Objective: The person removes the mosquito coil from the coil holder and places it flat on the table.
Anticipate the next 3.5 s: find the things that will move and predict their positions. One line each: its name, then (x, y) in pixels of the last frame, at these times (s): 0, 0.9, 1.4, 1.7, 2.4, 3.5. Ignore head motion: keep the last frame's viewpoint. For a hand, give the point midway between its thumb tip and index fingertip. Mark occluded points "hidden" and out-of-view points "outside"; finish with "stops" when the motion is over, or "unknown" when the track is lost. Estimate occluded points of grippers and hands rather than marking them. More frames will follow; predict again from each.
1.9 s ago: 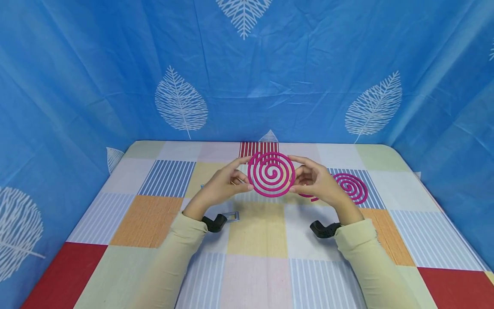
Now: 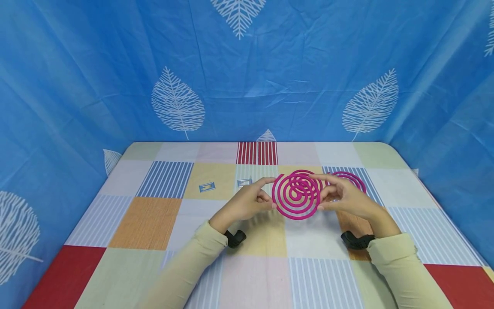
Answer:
pink spiral mosquito coil: (296, 196) (306, 206) (309, 209) (309, 212) (310, 215) (310, 218)
left hand: (278, 192) (290, 202) (292, 206) (292, 208) (293, 213) (293, 215)
right hand: (315, 193) (323, 202) (326, 205) (328, 207) (328, 211) (328, 214)

